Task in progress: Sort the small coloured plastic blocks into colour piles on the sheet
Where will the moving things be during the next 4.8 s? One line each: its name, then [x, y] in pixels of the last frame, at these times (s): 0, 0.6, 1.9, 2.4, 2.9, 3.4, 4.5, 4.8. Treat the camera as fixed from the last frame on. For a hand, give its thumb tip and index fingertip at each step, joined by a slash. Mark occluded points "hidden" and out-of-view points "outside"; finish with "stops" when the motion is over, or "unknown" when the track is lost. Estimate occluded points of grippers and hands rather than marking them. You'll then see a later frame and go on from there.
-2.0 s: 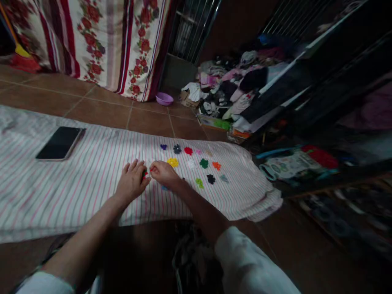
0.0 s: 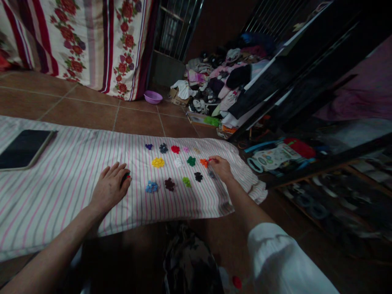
small red block: [209, 160] [192, 150] [180, 147] hidden hidden hidden hidden hidden
small red block: hidden hidden hidden hidden [130, 175] [133, 175] [181, 144] [179, 144]
left hand: [129, 179]/[130, 172] [129, 178]/[130, 171] [130, 178]/[130, 171] [128, 183]/[126, 170] [119, 186]/[119, 173] [119, 186]/[119, 175] [121, 184]/[120, 172] [121, 184]/[120, 171]
right hand: [211, 161]/[208, 160] [192, 153]/[189, 151] [183, 148]/[179, 147] [164, 153]/[160, 151] [131, 177]/[130, 176] [134, 178]/[133, 178] [183, 146]/[179, 145] [181, 145]/[178, 144]

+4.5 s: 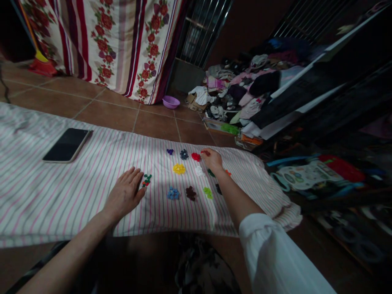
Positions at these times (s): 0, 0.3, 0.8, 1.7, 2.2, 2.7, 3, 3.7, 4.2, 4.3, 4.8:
small green block: [151, 176] [151, 176] [151, 176] [151, 176] [151, 176] [151, 176] [152, 175] [211, 168] [214, 169] [213, 170] [210, 169]
right hand: [204, 154]/[200, 152] [201, 153]/[198, 152] [200, 152]/[196, 152] [202, 152]/[197, 150] [169, 165]/[164, 163] [153, 176]/[150, 176] [154, 177]/[153, 177] [213, 168]/[211, 167] [215, 169]/[214, 169] [215, 170]/[213, 170] [213, 170]/[210, 170]

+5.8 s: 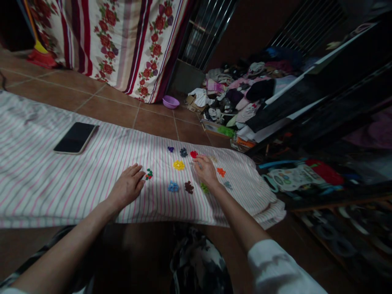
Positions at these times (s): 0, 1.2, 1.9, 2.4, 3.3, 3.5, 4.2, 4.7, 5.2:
small green block: [148, 170] [151, 169] [167, 166] [208, 166] [207, 166] [207, 166] hidden hidden hidden
right hand: [196, 164]/[192, 162] [153, 171]/[149, 171] [170, 169]/[165, 167] [210, 166]/[207, 164] [209, 172]/[205, 170] [208, 171]/[205, 170] [203, 167]/[200, 167] [171, 173]/[166, 171] [153, 175]/[146, 172]

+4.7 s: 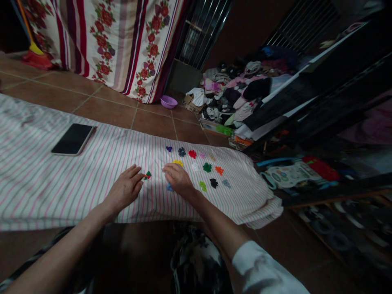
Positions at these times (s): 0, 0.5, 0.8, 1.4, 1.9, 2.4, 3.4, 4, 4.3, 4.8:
small green block: [149, 174] [148, 172] [149, 173] [159, 170] [200, 163] [210, 166] [204, 166] hidden hidden hidden
right hand: [170, 172]/[164, 171] [152, 174]/[145, 172] [152, 174]/[147, 174] [162, 173]/[158, 172] [201, 165]/[198, 163] [211, 167]/[209, 165] [207, 167]/[203, 166] [177, 166]/[171, 163] [157, 174]/[150, 173] [152, 175]/[147, 176]

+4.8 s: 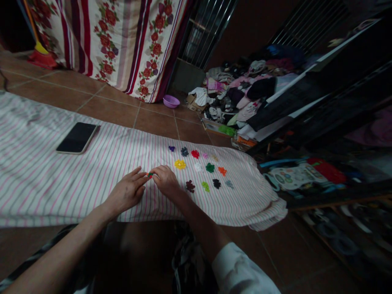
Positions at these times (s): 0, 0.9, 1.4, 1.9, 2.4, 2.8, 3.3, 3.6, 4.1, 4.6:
small green block: [151, 174] [168, 171] [207, 164] [211, 166] [211, 167] [209, 165] hidden hidden hidden hidden
left hand: [142, 187]/[151, 178] [148, 185]/[153, 178] [148, 184]/[153, 177] [148, 184]/[152, 177] [148, 184]/[152, 177] [147, 184]/[152, 177] [145, 181]/[150, 176] [144, 178]/[148, 174] stops
right hand: [155, 174]/[150, 176] [171, 173]/[166, 171] [208, 166]/[205, 164] [212, 169]/[209, 167] [212, 169]/[209, 167] [211, 168]/[208, 165] [168, 169]/[162, 167] [155, 173]/[147, 172] [154, 173]/[148, 172] [153, 173]/[151, 174]

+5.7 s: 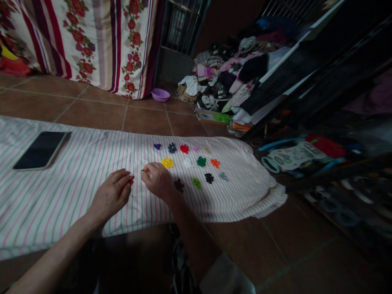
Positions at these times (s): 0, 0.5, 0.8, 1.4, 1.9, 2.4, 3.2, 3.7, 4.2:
small green block: [143, 170] [200, 155] [208, 164] hidden hidden hidden hidden hidden hidden
small red block: [132, 181] [132, 181] [132, 181] [132, 181] [132, 181] [132, 181] [131, 180] [135, 173] [161, 163]
left hand: [131, 184]/[134, 177] [131, 185]/[134, 178] [131, 185]/[134, 178] [131, 186]/[134, 179] [131, 186]/[134, 179] [124, 181]/[129, 174] stops
right hand: [145, 172]/[145, 174] [200, 157]/[199, 156] [210, 166]/[210, 164] [211, 166]/[208, 163] [209, 165]/[206, 162] [190, 158]/[186, 155] [129, 183]/[130, 180] [138, 174]/[133, 174] [162, 164]/[159, 163]

